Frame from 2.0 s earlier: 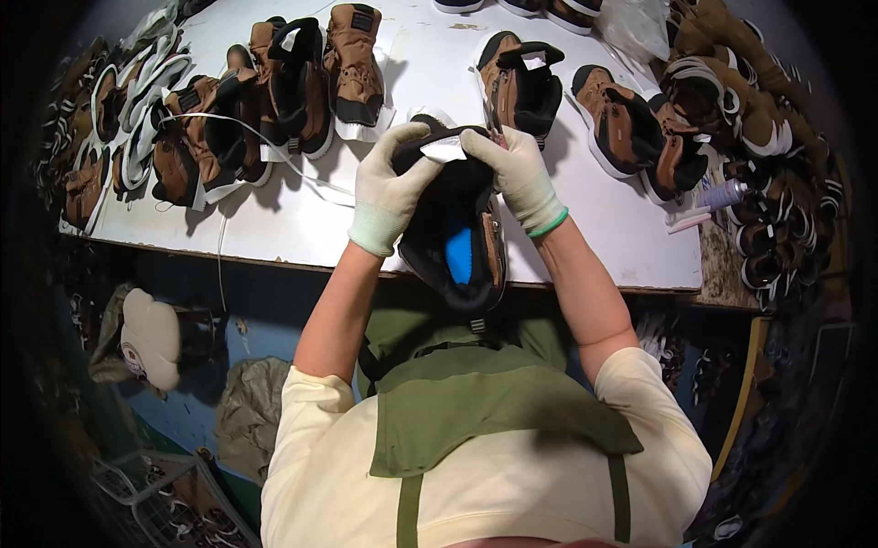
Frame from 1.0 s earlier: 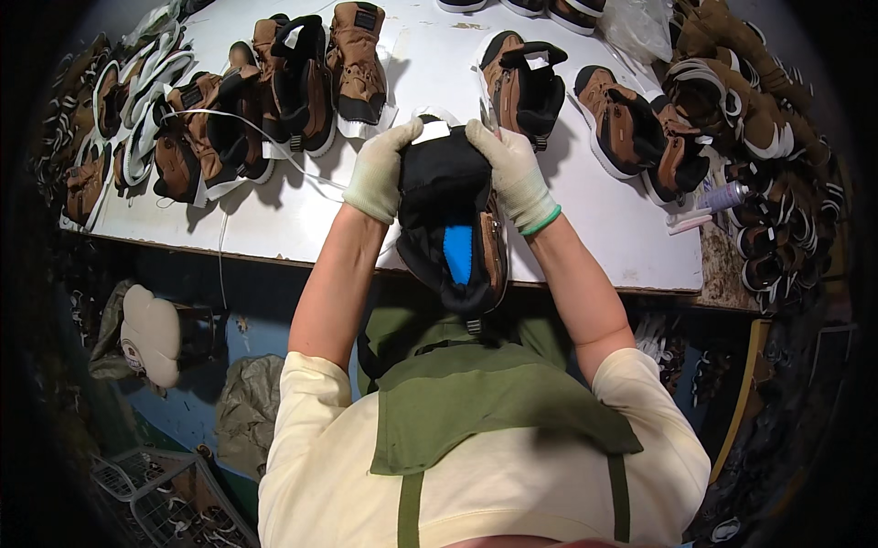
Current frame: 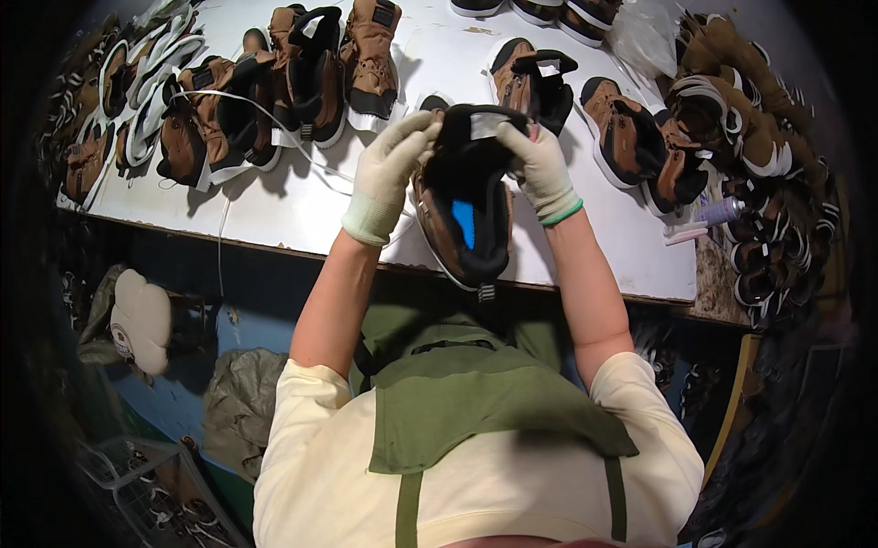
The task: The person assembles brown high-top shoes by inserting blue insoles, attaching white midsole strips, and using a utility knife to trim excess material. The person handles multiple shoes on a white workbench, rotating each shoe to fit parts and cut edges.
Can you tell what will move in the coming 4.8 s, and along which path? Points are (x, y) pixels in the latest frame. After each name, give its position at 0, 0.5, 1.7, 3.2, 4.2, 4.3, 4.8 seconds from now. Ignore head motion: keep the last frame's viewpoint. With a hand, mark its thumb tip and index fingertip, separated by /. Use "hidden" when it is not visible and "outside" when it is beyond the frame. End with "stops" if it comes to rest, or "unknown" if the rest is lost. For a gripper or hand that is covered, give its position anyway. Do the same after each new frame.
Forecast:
brown high-top shoe: (462, 199) (490, 177) (480, 188) (466, 205) stops
pink thread snips: (532, 126) hidden (559, 167) (470, 184) (462, 195) stops
left hand: (421, 130)/(429, 117) (436, 208)/(431, 191) (450, 205)/(442, 203) (449, 202)/(449, 190) (444, 203)/(441, 191) (445, 202)/(442, 190) (448, 202)/(448, 192)
right hand: (499, 125)/(490, 127) (566, 152)/(545, 136) (535, 171)/(532, 153) (482, 187)/(495, 180) (475, 189)/(484, 185) (477, 190)/(485, 187) (485, 196)/(490, 190)

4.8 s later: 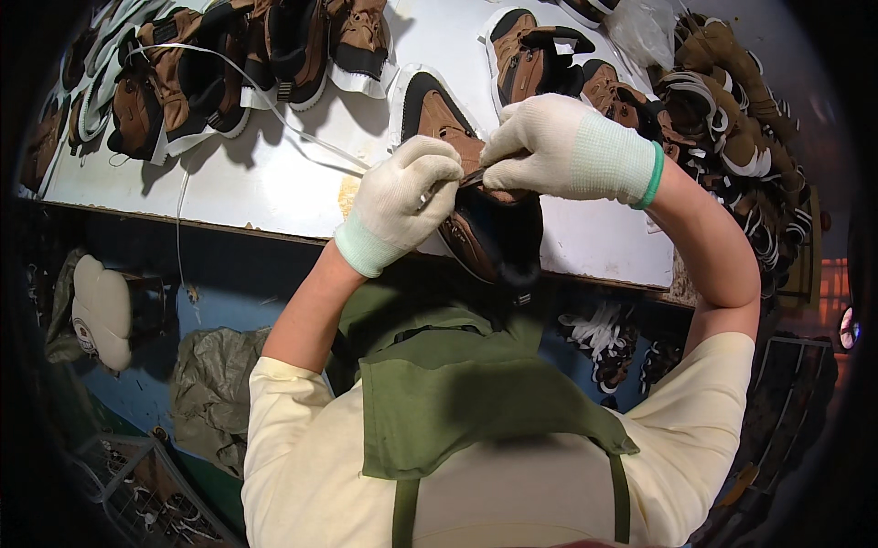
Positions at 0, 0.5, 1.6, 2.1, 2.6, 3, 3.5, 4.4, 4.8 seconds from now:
brown high-top shoe: (472, 189) (472, 190) (461, 187) (468, 187) (456, 165) (457, 169) (475, 167) stops
pink thread snips: (475, 177) (475, 176) (551, 209) (571, 163) (584, 132) (609, 175) (571, 215) (567, 233) (566, 220)
left hand: (453, 182)/(456, 171) (455, 186)/(457, 173) (347, 302)/(350, 267) (493, 227)/(475, 183) (457, 205)/(457, 202) (451, 195)/(458, 185) (454, 203)/(464, 186) (427, 175)/(454, 151) (427, 168)/(450, 145)
right hand: (498, 179)/(500, 171) (492, 174)/(490, 163) (523, 225)/(520, 167) (558, 189)/(564, 171) (548, 144)/(549, 124) (586, 161)/(579, 144) (526, 219)/(532, 180) (519, 231)/(533, 194) (518, 220)/(529, 187)

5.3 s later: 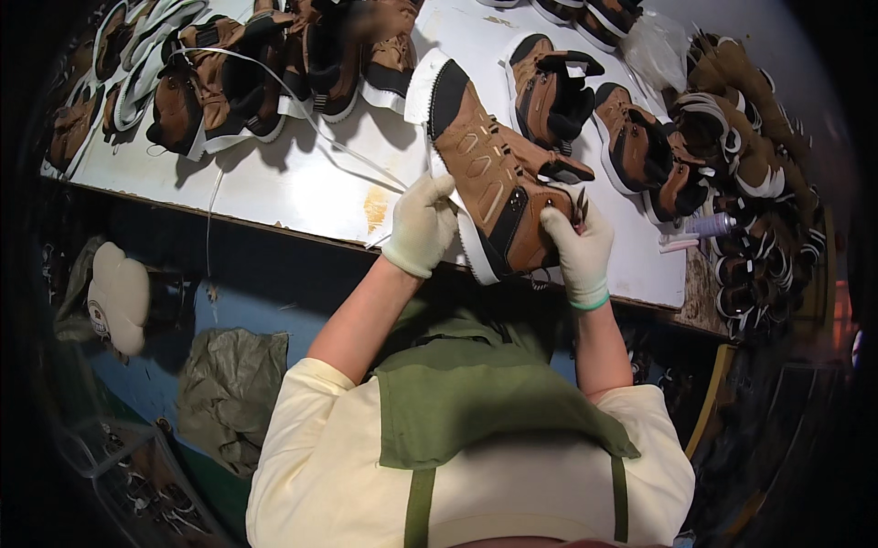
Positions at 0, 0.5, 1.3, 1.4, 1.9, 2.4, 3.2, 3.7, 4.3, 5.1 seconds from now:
brown high-top shoe: (494, 178) (493, 179) (498, 179) (499, 180) (500, 168) (490, 155) (475, 99) (463, 103) (433, 93) (431, 134)
pink thread snips: (580, 212) (588, 176) (588, 177) (589, 177) (604, 197) (593, 196) (548, 29) (467, 6) outside (502, 153)
left hand: (447, 174)/(471, 156) (454, 159)/(469, 154) (457, 159)/(474, 152) (456, 158)/(473, 150) (441, 139)/(458, 129) (438, 140)/(458, 117) (400, 112)/(423, 104) (422, 108)/(389, 63) (361, 78)/(364, 83) (387, 201)/(374, 199)
right hand: (543, 211)/(545, 187) (557, 177)/(548, 170) (562, 180)/(551, 176) (561, 178)/(551, 174) (577, 197)/(568, 182) (559, 202)/(555, 169) (504, 40)/(504, 56) (436, 33)/(451, 47) (455, 11)/(451, 34) (460, 162)/(458, 175)

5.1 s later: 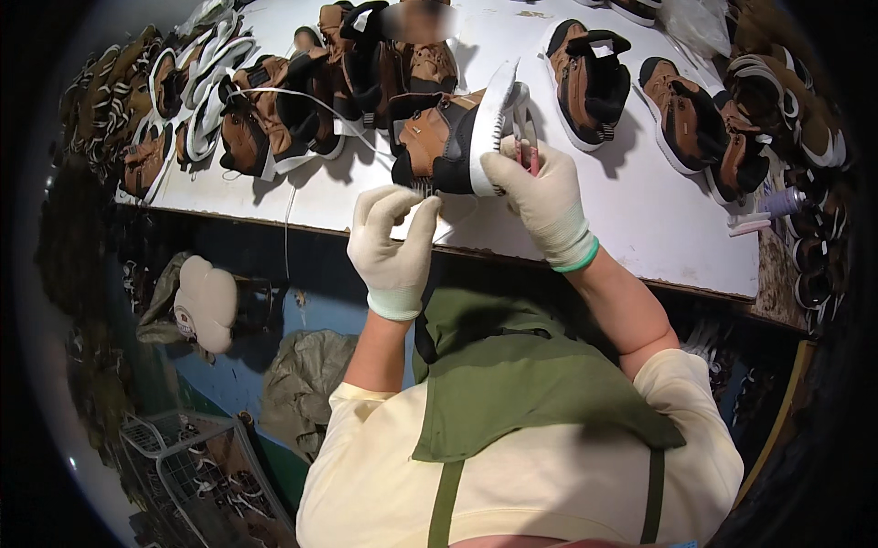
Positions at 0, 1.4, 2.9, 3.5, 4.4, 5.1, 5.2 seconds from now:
brown high-top shoe: (457, 137) (468, 144) (475, 140) (477, 137) (493, 116) (495, 141) (501, 143)
pink thread snips: (525, 145) (548, 150) (557, 148) (558, 149) (595, 172) (652, 199) (652, 199)
left hand: (427, 202)/(414, 201) (471, 182)/(467, 171) (467, 168)/(465, 156) (472, 174)/(463, 156) (416, 165)/(414, 144) (423, 215)/(424, 189) (416, 217)/(416, 187)
right hand: (486, 159)/(488, 172) (509, 172)/(509, 178) (522, 162)/(521, 172) (522, 163)/(523, 172) (575, 170)/(581, 172) (727, 230)/(722, 219) (726, 225)/(722, 216)

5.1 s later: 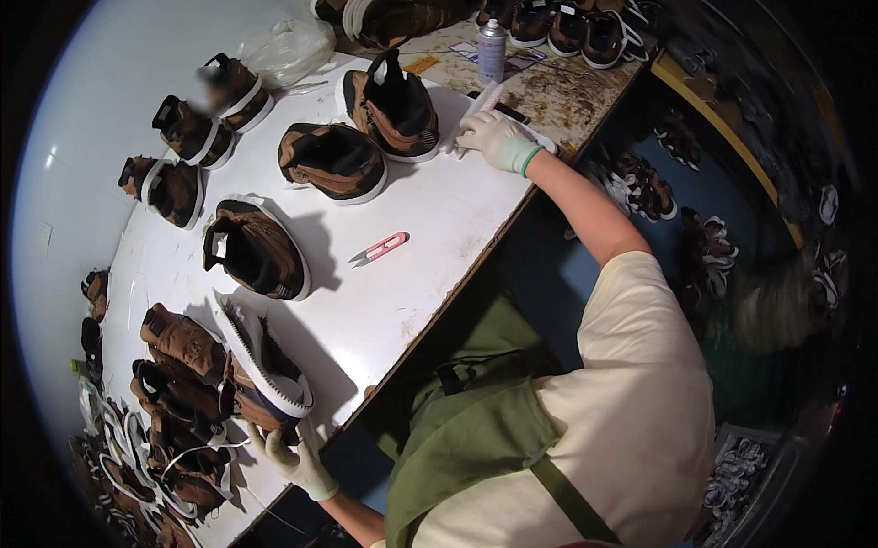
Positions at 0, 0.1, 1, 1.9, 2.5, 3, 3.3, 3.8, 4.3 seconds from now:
brown high-top shoe: (261, 370) (264, 368) (268, 372) (268, 372) (268, 372) (268, 372) (268, 372) (273, 376) (231, 400)
sheet of red arrow stickers: (475, 116) (475, 113) (420, 276) (364, 248) (371, 242) (417, 201) (440, 177) stops
small red arrow sticker: hidden hidden hidden hidden (331, 280) hidden hidden hidden (255, 464)
left hand: (296, 440)/(276, 431) (293, 447)/(272, 436) (345, 273)/(347, 260) (335, 288)/(319, 277) (328, 285)/(318, 280) (358, 324)/(345, 325) (350, 414)/(342, 413) (303, 431)/(302, 425) (257, 471)/(250, 464)
right hand: (475, 145)/(463, 145) (470, 143)/(460, 142) (369, 219)/(348, 243) (352, 247)/(336, 257) (346, 255)/(333, 263) (399, 216)/(390, 228) (405, 174)/(390, 196) (317, 391)/(322, 387) (229, 371)/(245, 385)

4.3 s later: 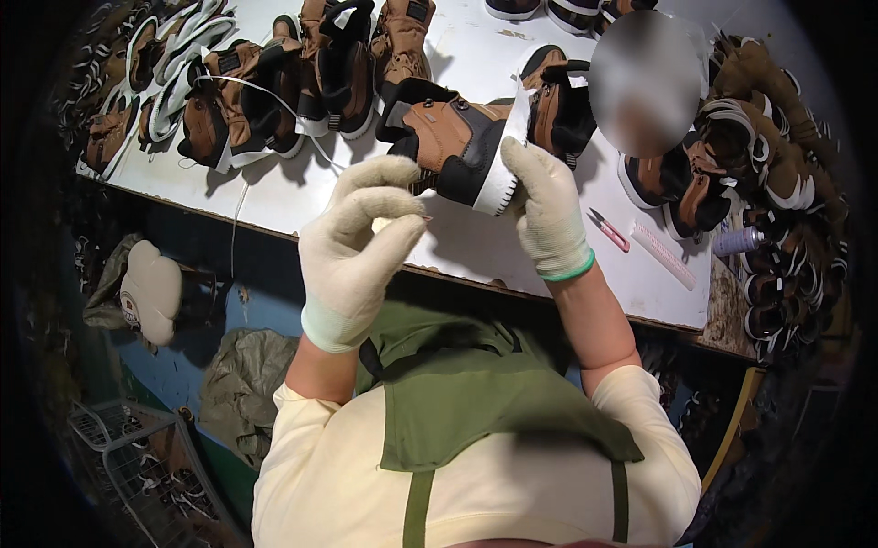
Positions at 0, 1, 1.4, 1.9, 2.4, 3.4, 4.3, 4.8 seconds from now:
brown high-top shoe: (456, 144) (462, 149) (461, 149) (464, 148) (466, 145) (463, 139) (616, 145) (748, 322)
small red arrow sticker: (427, 218) (469, 177) (471, 177) (474, 176) (478, 176) (493, 193) hidden hidden
left hand: (414, 223)/(418, 210) (457, 182)/(455, 168) (461, 180)/(448, 142) (461, 186)/(435, 112) (469, 181)/(443, 111) (369, 152)/(386, 129) (539, 219)/(602, 209) (636, 267)/(697, 258)
right hand: (512, 139)/(486, 158) (511, 130)/(494, 162) (515, 131)/(490, 153) (522, 132)/(490, 146) (527, 133)/(493, 142) (551, 145)/(520, 157) (678, 253)/(656, 232) (733, 354)/(741, 334)

